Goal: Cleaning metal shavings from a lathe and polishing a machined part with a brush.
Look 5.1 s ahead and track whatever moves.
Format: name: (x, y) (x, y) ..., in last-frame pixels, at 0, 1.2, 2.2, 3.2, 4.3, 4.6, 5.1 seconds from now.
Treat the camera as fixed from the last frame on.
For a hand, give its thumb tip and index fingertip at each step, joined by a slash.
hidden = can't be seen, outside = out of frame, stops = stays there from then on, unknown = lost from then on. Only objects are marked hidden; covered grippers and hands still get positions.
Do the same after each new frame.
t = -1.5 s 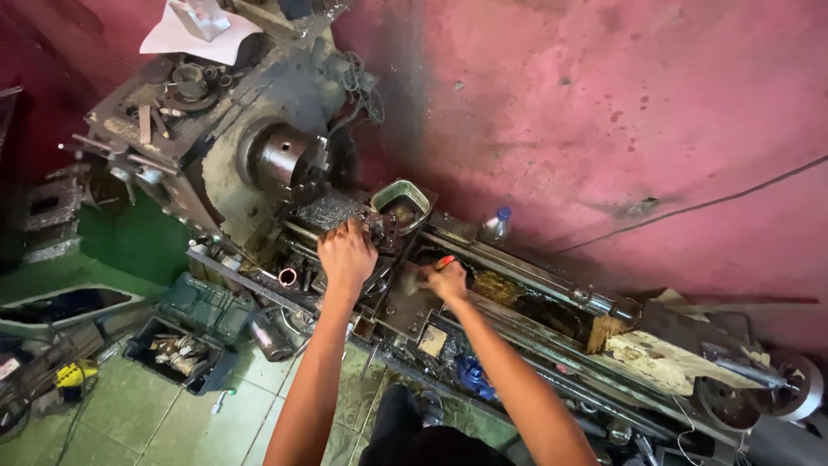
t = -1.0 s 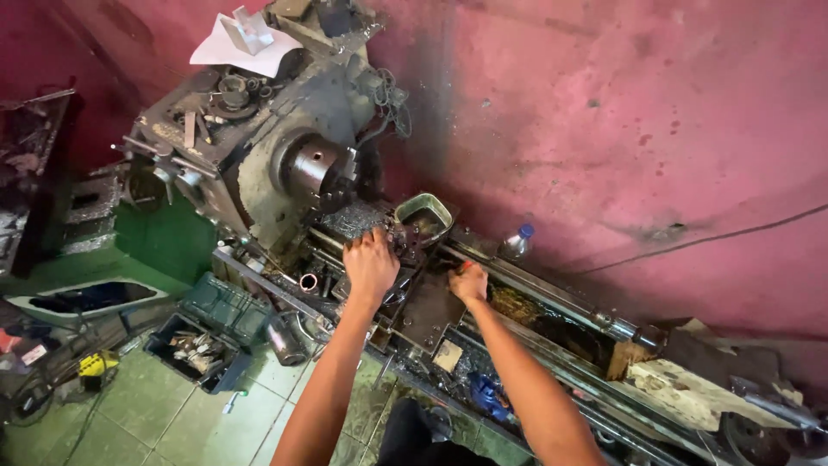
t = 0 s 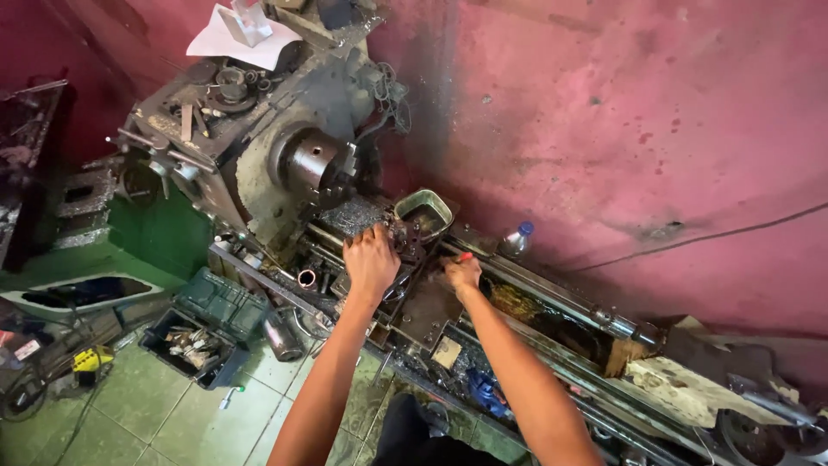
orange-handled brush: (455, 261) (465, 269) (465, 269) (458, 261) (475, 233) (473, 222) (474, 220)
left hand: (391, 243)/(381, 237) (390, 238)/(381, 235) (389, 238)/(377, 233) (396, 249)/(378, 231) (404, 221)/(396, 218) stops
right hand: (444, 258)/(451, 264) (455, 269)/(458, 277) (447, 266)/(453, 267) (445, 265)/(446, 263) (466, 226)/(471, 225) (469, 222)/(477, 225) (479, 206)/(481, 219)

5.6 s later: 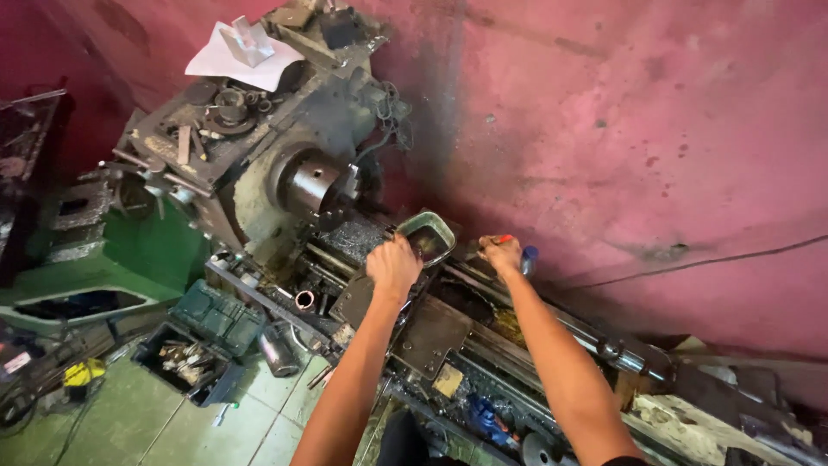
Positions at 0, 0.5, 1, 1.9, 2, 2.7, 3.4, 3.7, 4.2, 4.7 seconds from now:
orange-handled brush: (492, 242) (492, 255) (467, 267) (470, 254) (469, 254) (470, 267) (487, 268) (476, 269) (492, 267) (480, 260)
right hand: (475, 238)/(480, 240) (473, 247)/(476, 246) (464, 263)/(467, 263) (469, 260)/(476, 263) (469, 261)/(475, 261) (462, 266)/(465, 264) (476, 268)/(482, 269) (468, 268)/(474, 267) (481, 267)/(488, 268) (470, 261)/(483, 262)

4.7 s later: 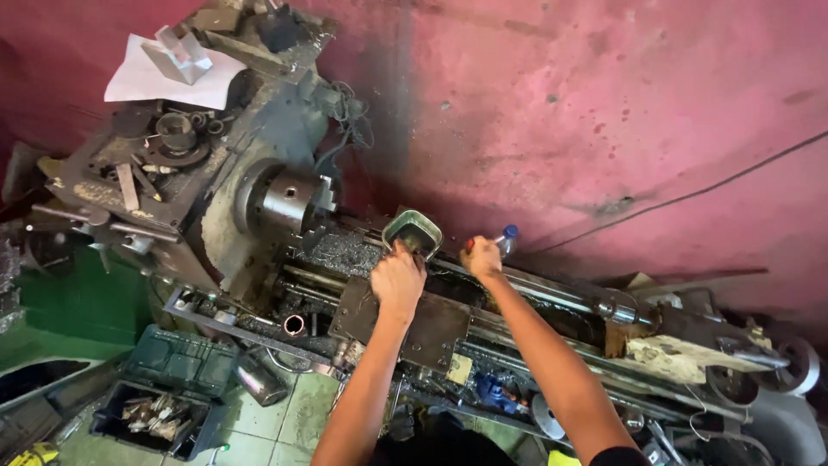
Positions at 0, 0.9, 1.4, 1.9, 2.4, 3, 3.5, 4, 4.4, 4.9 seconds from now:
orange-handled brush: (468, 247) (513, 271) (505, 265) (499, 264) (492, 263) (489, 264) (493, 265) (501, 265) (522, 261) (523, 257)
right hand: (460, 251)/(471, 249) (501, 269)/(509, 268) (490, 261)/(497, 263) (485, 264)/(493, 264) (477, 260)/(482, 260) (476, 262)/(479, 261) (484, 261)/(486, 263) (498, 265)/(501, 270) (517, 263)/(521, 267) (509, 262)/(519, 263)

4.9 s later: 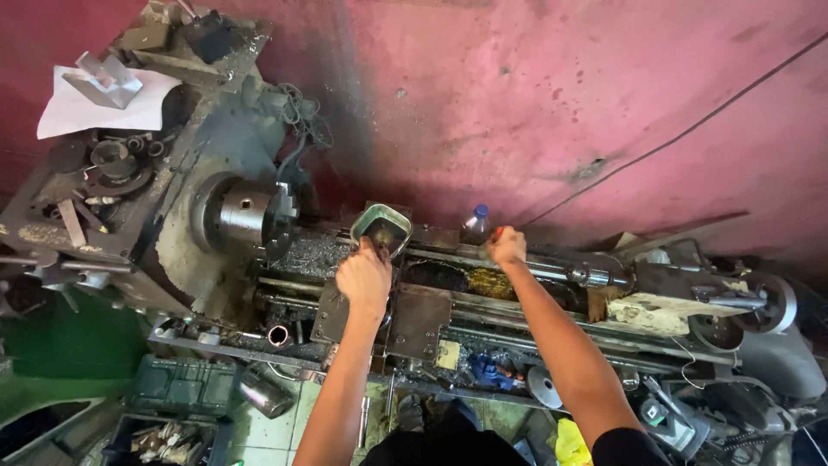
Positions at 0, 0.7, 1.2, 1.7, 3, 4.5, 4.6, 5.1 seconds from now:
left hand: (384, 256)/(365, 248) (383, 258)/(364, 251) (385, 257)/(365, 248) (384, 256)/(363, 252) (391, 263)/(363, 253) (397, 254)/(364, 250) (400, 250)/(365, 251) (404, 247)/(370, 252)
right hand: (484, 242)/(494, 242) (475, 248)/(483, 246) (491, 250)/(498, 249) (490, 259)/(496, 253) (486, 245)/(490, 246) (486, 245)/(491, 247) (491, 251)/(498, 242) (484, 256)/(493, 246)

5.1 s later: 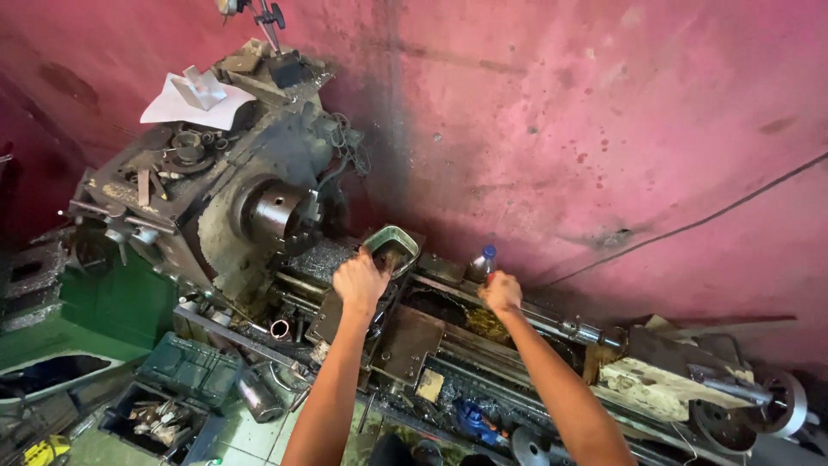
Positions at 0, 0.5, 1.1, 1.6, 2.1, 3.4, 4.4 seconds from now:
orange-handled brush: (489, 281) (453, 262) (433, 273) (427, 298) (431, 290) (401, 335) (402, 312)
left hand: (395, 261)/(365, 261) (377, 260)/(357, 253) (381, 261)/(359, 254) (378, 265)/(362, 260) (381, 275)/(364, 253) (379, 273)/(355, 255) (365, 275)/(352, 271)
right hand: (479, 292)/(490, 285) (438, 263)/(443, 257) (419, 276)/(422, 270) (412, 300)/(414, 294) (411, 288)/(415, 284) (386, 345)/(387, 335) (390, 324)/(391, 314)

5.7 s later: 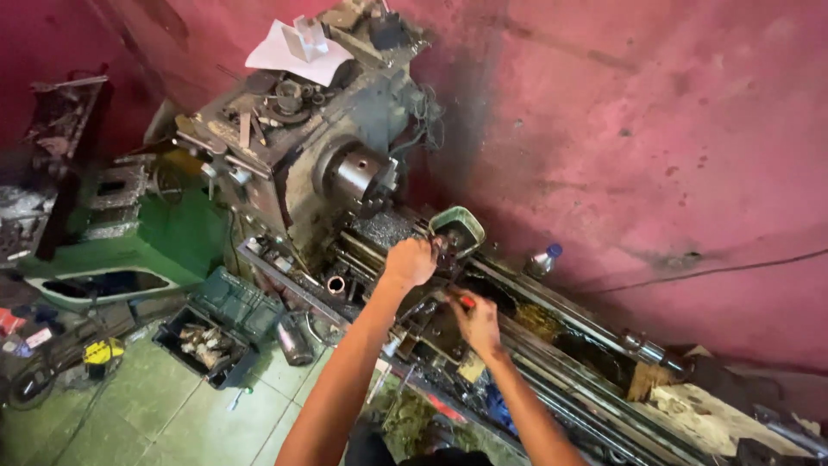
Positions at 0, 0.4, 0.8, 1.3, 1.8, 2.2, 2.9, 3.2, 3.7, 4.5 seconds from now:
orange-handled brush: (455, 299) (443, 307) (435, 313) (447, 298) (438, 300) (441, 323) (444, 348) (448, 352) (456, 361) (435, 347)
right hand: (442, 298)/(449, 293) (427, 313)/(431, 312) (420, 309)/(425, 303) (432, 302)/(438, 300) (424, 305)/(431, 311) (421, 319)/(428, 327) (424, 323)/(428, 333) (429, 334)/(429, 340) (445, 351)/(446, 362) (416, 334)/(419, 348)

